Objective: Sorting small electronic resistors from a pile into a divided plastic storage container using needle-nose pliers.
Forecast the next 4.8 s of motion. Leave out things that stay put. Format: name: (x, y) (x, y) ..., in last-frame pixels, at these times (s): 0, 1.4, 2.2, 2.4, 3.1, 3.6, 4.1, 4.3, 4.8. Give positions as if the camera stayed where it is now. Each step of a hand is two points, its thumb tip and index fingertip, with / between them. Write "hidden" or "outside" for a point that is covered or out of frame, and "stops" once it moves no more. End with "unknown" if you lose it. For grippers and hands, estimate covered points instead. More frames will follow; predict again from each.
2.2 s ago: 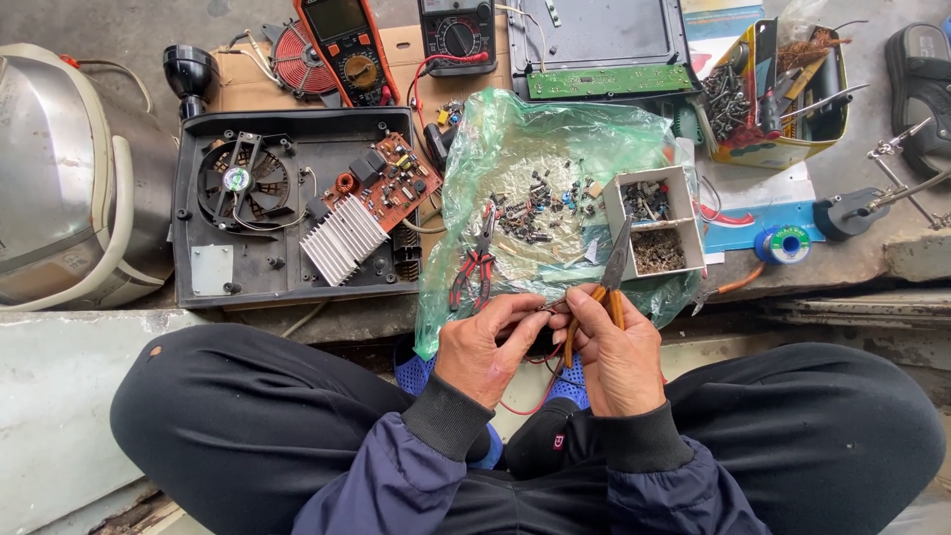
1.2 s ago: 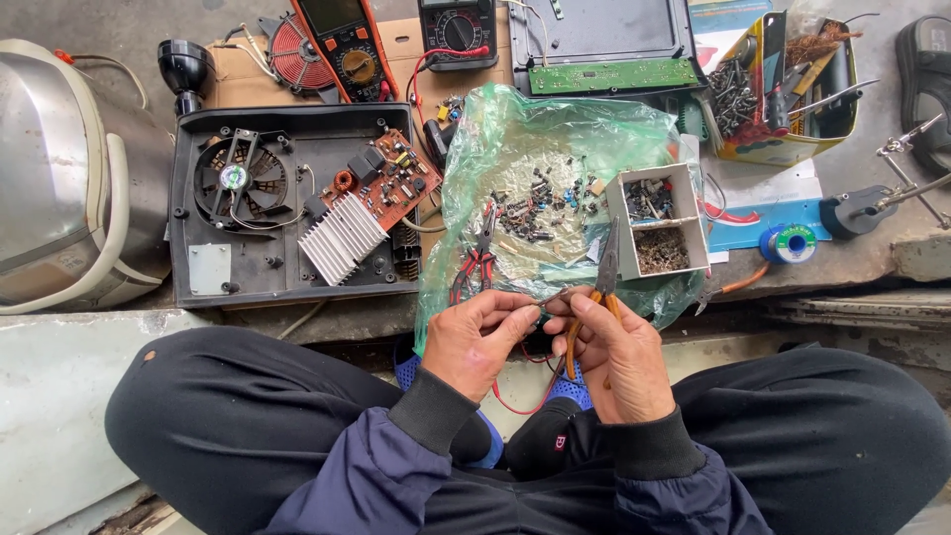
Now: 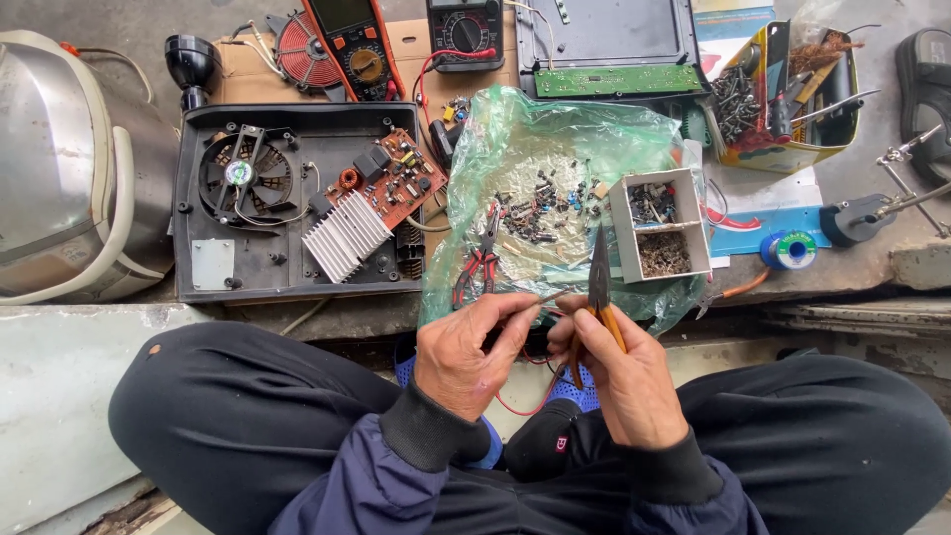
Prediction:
orange-handled needle-nose pliers: (599, 306) (588, 336) (587, 337) (584, 337) (570, 366) (571, 355) (577, 348) (575, 346) (575, 326)
left hand: (527, 316)/(526, 299) (514, 311)/(521, 287) (519, 307)/(525, 290) (524, 306)/(527, 285) (534, 340)/(535, 311) (542, 310)/(522, 307) (538, 305)/(521, 309) (532, 312)/(523, 304) (522, 283)/(518, 276)
right hand: (587, 319)/(564, 303) (577, 358)/(563, 339) (568, 352)/(574, 363) (565, 350)/(568, 379) (557, 376)/(560, 410) (554, 362)/(562, 397) (557, 362)/(570, 389) (560, 361)/(568, 375) (562, 342)/(571, 346)

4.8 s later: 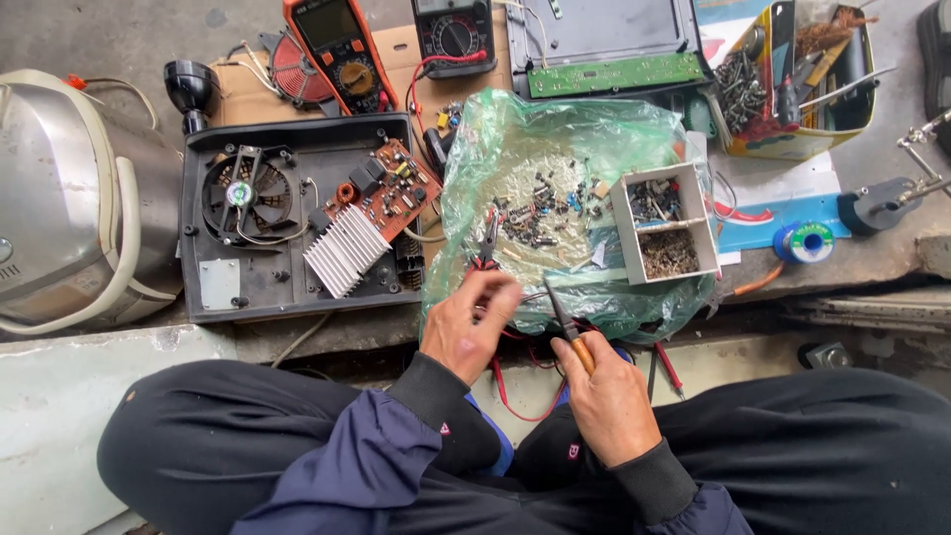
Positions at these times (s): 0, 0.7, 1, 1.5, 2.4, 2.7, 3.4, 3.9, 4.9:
orange-handled needle-nose pliers: (572, 336) (599, 312) (603, 306) (606, 303) (578, 309) (569, 312) (563, 314) (559, 313) (582, 316)
red-and-black-handled pliers: (484, 257) (469, 245) (478, 247) (451, 301) (523, 306) (526, 307) (522, 309) (523, 306) (501, 310)
small piece of thin wire: (535, 294) (563, 265) (570, 258) (573, 250) (548, 254) (542, 254) (533, 255) (530, 251) (529, 265)
left hand: (513, 296)/(510, 288) (484, 250)/(464, 260) (475, 258)/(478, 260) (458, 314)/(489, 270) (522, 331)/(507, 281) (528, 329)/(511, 284) (536, 320)/(518, 281) (539, 317)/(524, 284) (524, 319)/(512, 283)
right hand: (559, 353)/(569, 356) (582, 322)/(591, 346) (586, 315)/(591, 343) (587, 310)/(585, 342) (561, 317)/(558, 345) (553, 320)/(549, 343) (542, 314)/(539, 358) (539, 314)/(538, 359) (569, 327)/(576, 355)

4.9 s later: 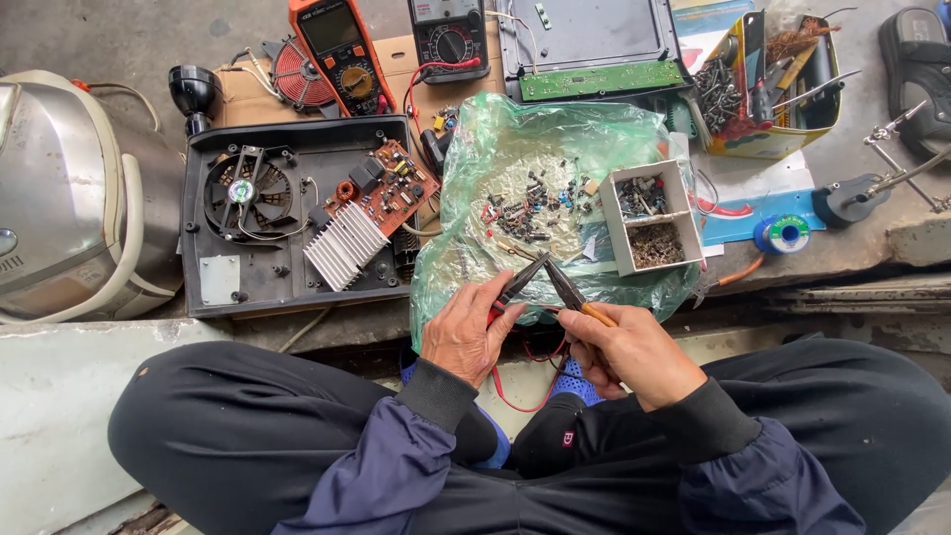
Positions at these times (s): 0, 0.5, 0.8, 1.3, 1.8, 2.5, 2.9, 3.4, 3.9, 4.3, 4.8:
orange-handled needle-nose pliers: (581, 305) (582, 308) (580, 308) (574, 309) (581, 313) (596, 306) (625, 305) (611, 357) (582, 332) (584, 320) (585, 319)
red-and-black-handled pliers: (502, 300) (504, 304) (505, 306) (505, 308) (534, 304) (552, 299) (567, 298) (488, 315) (477, 296) stops
small piece of thin wire: (529, 256) (527, 262) (524, 259) (518, 264) (533, 260) (549, 261) (565, 261) (512, 264) stops
left hand: (524, 308)/(513, 274) (529, 317)/(512, 285) (525, 314)/(507, 276) (534, 312)/(513, 305) (551, 304)/(544, 311) (559, 293)/(574, 339) (573, 296)/(583, 348) (510, 324)/(504, 312) (498, 307)/(485, 292) stops
right hand: (568, 315)/(575, 342) (569, 318)/(579, 344) (566, 316)/(574, 343) (558, 316)/(566, 346) (561, 318)/(568, 349) (578, 310)/(594, 314) (600, 300)/(619, 296) (607, 370)/(571, 386) (580, 351)/(560, 394) (587, 336)/(578, 379) (587, 334)/(593, 377)

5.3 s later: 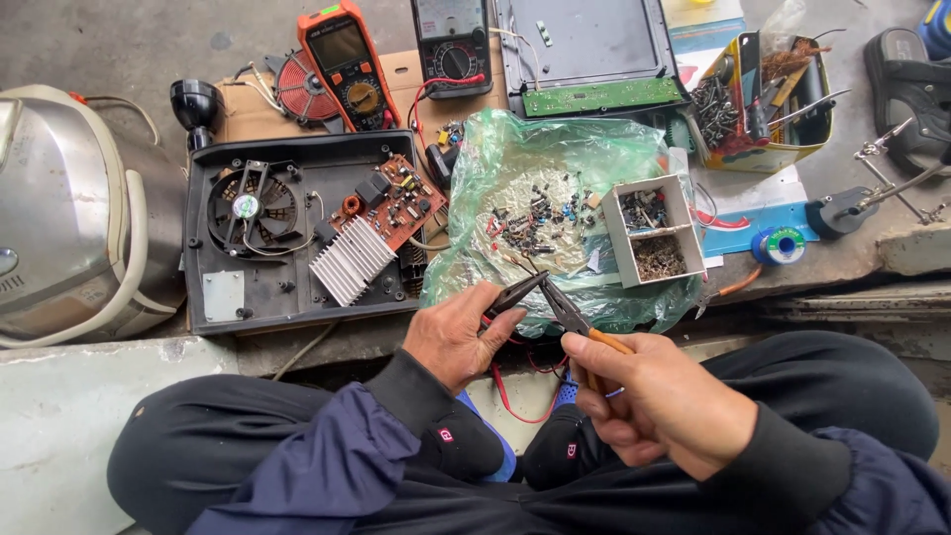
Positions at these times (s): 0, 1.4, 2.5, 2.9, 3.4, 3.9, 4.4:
orange-handled needle-nose pliers: (581, 331) (603, 295) (574, 310) (577, 312) (576, 309) (580, 314) (567, 317)
red-and-black-handled pliers: (495, 308) (489, 285) (470, 252) stops
small piece of thin wire: (529, 267) (571, 226) (528, 251) (530, 250) (533, 259) (533, 272) (513, 281)
left hand: (517, 314)/(496, 304) (503, 287)/(493, 301) (510, 259)/(506, 255) (514, 263)/(512, 261) (516, 264)/(512, 255) (512, 307)/(500, 277) (508, 310)/(483, 273)
right hand: (574, 338)/(585, 380) (588, 302)/(600, 330) (560, 326)/(574, 328) (564, 323)/(578, 323) (564, 322)/(578, 318) (563, 325)/(571, 320) (554, 333)/(557, 329)

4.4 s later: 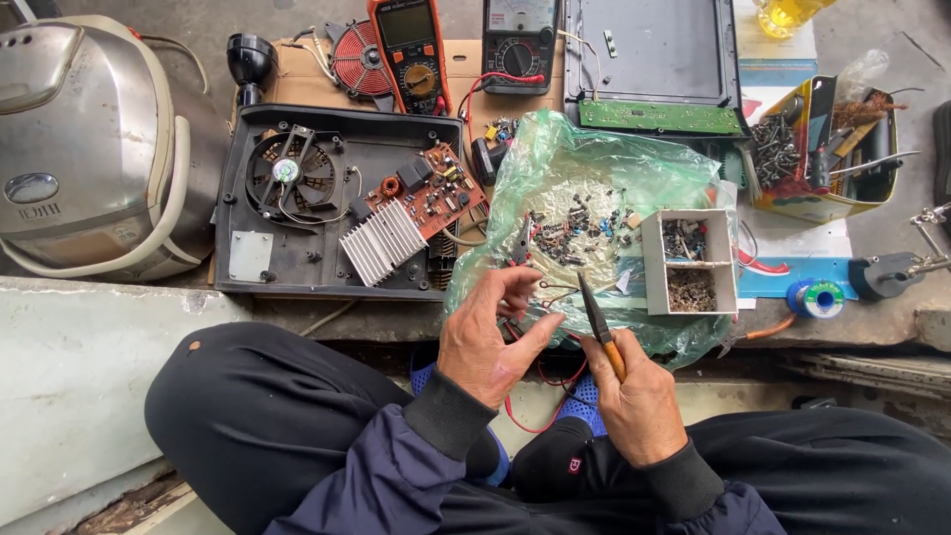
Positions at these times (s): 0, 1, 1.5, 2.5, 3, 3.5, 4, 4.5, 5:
orange-handled needle-nose pliers: (605, 337) (593, 341) (586, 343) (594, 349) (583, 351) (587, 350) (584, 360) stops
left hand: (553, 322)/(534, 280) (542, 322)/(533, 284) (546, 316)/(547, 289) (551, 316)/(553, 306) (545, 319)/(554, 302) (549, 318)/(559, 298) (551, 324)/(557, 300) (549, 321)/(554, 300) (555, 314)/(551, 307)
right hand: (588, 351)/(591, 348) (580, 355)/(588, 367) (573, 359)/(585, 373) (579, 354)/(571, 386) (573, 364)/(562, 386) (573, 362)/(579, 391) (570, 366)/(571, 392) (567, 368)/(574, 400) (565, 367)/(570, 389)

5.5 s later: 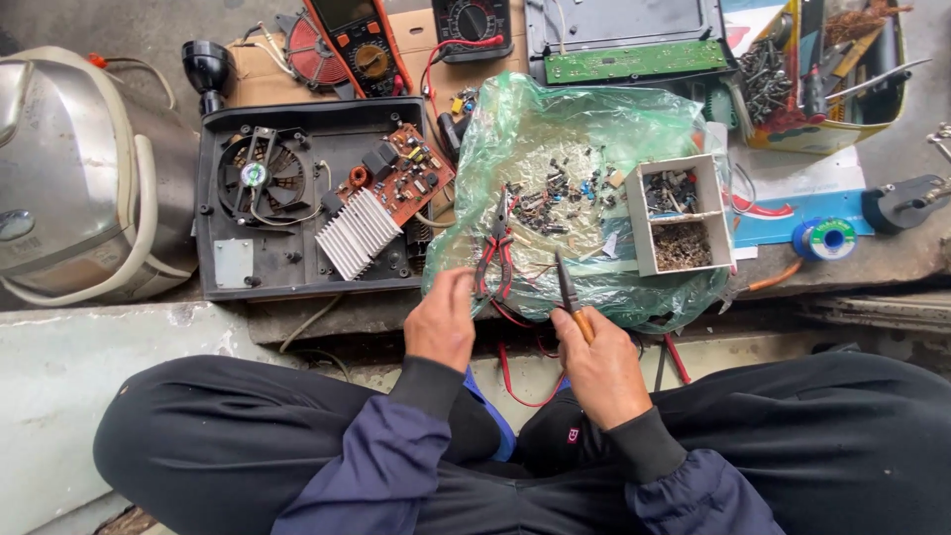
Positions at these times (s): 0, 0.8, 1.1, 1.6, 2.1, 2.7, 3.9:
orange-handled needle-nose pliers: (575, 311) (601, 289) (595, 289) (561, 303) (553, 305) (552, 306) (576, 300)
red-and-black-handled pliers: (496, 238) (485, 223) (482, 283) (493, 290) (497, 289) (497, 290) (547, 282)
small piece of thin wire: (556, 260) (591, 230) (582, 226) (543, 239) (536, 244) (534, 246) (565, 231)
left hand: (465, 279)/(471, 273) (496, 235)/(489, 243) (489, 292)/(493, 258) (483, 307)/(494, 257) (492, 305)/(501, 255) (497, 307)/(500, 254) (551, 289)/(560, 272)
right hand: (555, 315)/(560, 349) (584, 283)/(575, 310) (578, 284)/(568, 312) (546, 304)/(538, 331) (537, 306)/(531, 337) (535, 305)/(529, 337) (559, 306)/(564, 331)

